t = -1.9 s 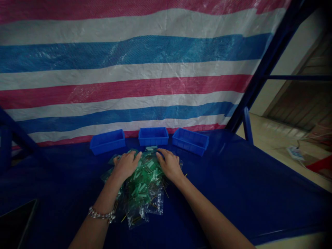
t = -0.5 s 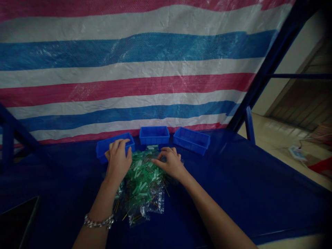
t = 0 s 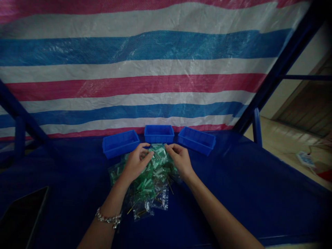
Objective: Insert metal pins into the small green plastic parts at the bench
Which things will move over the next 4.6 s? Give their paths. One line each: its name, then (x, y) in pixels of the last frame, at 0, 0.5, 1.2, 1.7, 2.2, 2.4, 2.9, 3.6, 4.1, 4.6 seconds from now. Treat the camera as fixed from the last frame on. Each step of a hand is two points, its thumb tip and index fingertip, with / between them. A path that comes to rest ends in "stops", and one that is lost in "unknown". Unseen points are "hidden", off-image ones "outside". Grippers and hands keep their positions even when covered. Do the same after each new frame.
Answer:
bag of green plastic parts: (158, 154) (157, 154) (156, 152) (158, 152) (158, 150) (158, 150) (157, 150) (155, 152) (151, 148) (120, 141)
left hand: (153, 153)/(152, 147) (157, 157)/(155, 147) (155, 154)/(152, 146) (152, 156)/(153, 153) (151, 149)/(151, 143) (155, 153)/(153, 147) (154, 154)/(152, 149) (148, 145)/(154, 149) (150, 150)/(147, 142) (125, 144)/(123, 141)
right hand: (166, 146)/(166, 153) (164, 146)/(164, 154) (168, 144)/(163, 149) (166, 145)/(161, 148) (163, 154)/(165, 143) (162, 154)/(165, 143) (161, 154)/(162, 145) (160, 157)/(158, 154) (171, 155)/(163, 145) (171, 153)/(166, 146)

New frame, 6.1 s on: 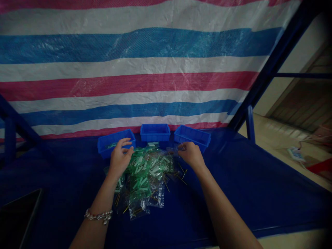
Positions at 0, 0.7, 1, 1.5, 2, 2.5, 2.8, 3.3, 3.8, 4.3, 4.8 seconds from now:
small clear bag of screws: (177, 151) (154, 154) (152, 154) (152, 156) (154, 156) (152, 152) (154, 151) (155, 153) (154, 152) (154, 155) (162, 127)
left hand: (135, 146)/(131, 139) (154, 158)/(152, 153) (153, 158)/(152, 152) (151, 157)/(149, 158) (151, 157)/(150, 159) (147, 148)/(148, 144) (150, 151)/(150, 149) (152, 155)/(152, 154) (150, 149)/(151, 146) (151, 153)/(148, 143) (142, 152)/(145, 146)
right hand: (180, 152)/(178, 149) (156, 163)/(154, 152) (155, 160)/(154, 152) (156, 160)/(155, 154) (159, 149)/(156, 152) (158, 153)/(157, 152) (159, 151)/(159, 150) (160, 151)/(159, 150) (160, 152)/(157, 151) (157, 154)/(157, 156) (163, 131)/(163, 133)

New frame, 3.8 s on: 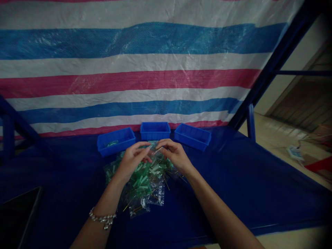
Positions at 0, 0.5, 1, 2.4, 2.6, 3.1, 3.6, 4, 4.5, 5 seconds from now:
small clear bag of screws: (154, 150) (154, 153) (163, 126) (159, 130) stops
thin metal pin: hidden hidden hidden (169, 151) (157, 152) (155, 149) stops
left hand: (150, 148)/(151, 145) (151, 151)/(148, 141) (142, 151)/(145, 144) (150, 154)/(152, 147) (155, 157)/(156, 154) (152, 152)/(153, 153) stops
right hand: (160, 150)/(157, 149) (157, 152)/(157, 155) (164, 129)/(163, 132) (170, 150)/(170, 152) (161, 149)/(160, 150) (159, 148)/(157, 148) (158, 149)/(158, 151) (157, 152)/(157, 150) (156, 151)/(157, 151) (157, 149)/(157, 154)

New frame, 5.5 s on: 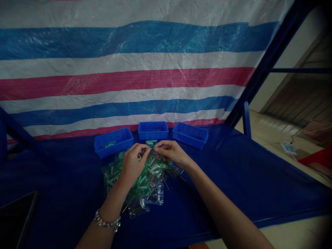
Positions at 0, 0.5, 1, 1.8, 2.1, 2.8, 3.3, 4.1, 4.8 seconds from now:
thin metal pin: (152, 148) (152, 148) (185, 130) hidden hidden hidden hidden hidden hidden
left hand: (149, 151)/(149, 151) (149, 150)/(149, 151) (148, 152)/(150, 151) (143, 156)/(149, 155) (143, 157)/(148, 154) (143, 158)/(148, 155) (147, 152)/(148, 146) (146, 152)/(147, 150) (139, 150)/(143, 137)
right hand: (155, 150)/(154, 150) (154, 149)/(154, 150) (184, 129)/(184, 130) (173, 139)/(171, 136) (152, 163)/(149, 156) (151, 161)/(152, 156) (153, 151)/(151, 153) (156, 142)/(156, 146) (154, 148)/(156, 150)

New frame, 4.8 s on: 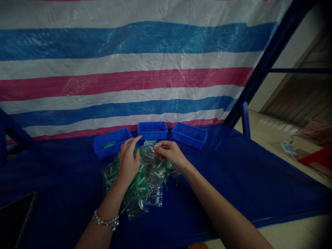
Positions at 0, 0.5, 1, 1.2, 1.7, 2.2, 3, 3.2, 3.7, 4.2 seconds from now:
clear bag of metal pins: (148, 153) (152, 147) (157, 138) (157, 134) (156, 130) stops
thin metal pin: hidden hidden hidden hidden hidden hidden (163, 162) (160, 161) (155, 151) (154, 150)
left hand: (138, 150)/(142, 138) (135, 151)/(138, 142) (140, 154)/(146, 150) (142, 155)/(147, 152) (142, 155)/(148, 152) (142, 156)/(148, 154) (156, 158)/(159, 160) (156, 159)/(157, 162) (150, 152)/(151, 153) (150, 152)/(151, 153)
right hand: (153, 148)/(155, 151) (157, 144)/(160, 147) (162, 138)/(162, 139) (160, 134)/(159, 133) (154, 138)/(150, 134) (169, 187)/(165, 181) (168, 166)/(167, 167) (164, 165)/(165, 166) (158, 157)/(157, 153) (158, 153)/(156, 152)

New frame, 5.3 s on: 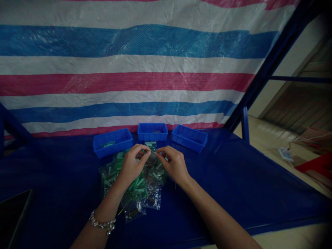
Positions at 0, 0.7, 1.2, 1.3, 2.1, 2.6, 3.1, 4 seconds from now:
thin metal pin: (153, 152) (153, 153) (153, 153) (153, 153) (197, 138) (196, 139) hidden hidden
right hand: (158, 155)/(155, 154) (157, 155)/(155, 155) (157, 155)/(155, 155) (157, 155)/(155, 155) (196, 139)/(196, 139) (197, 140)/(197, 141) (195, 139)/(198, 135) (181, 171)/(179, 171)

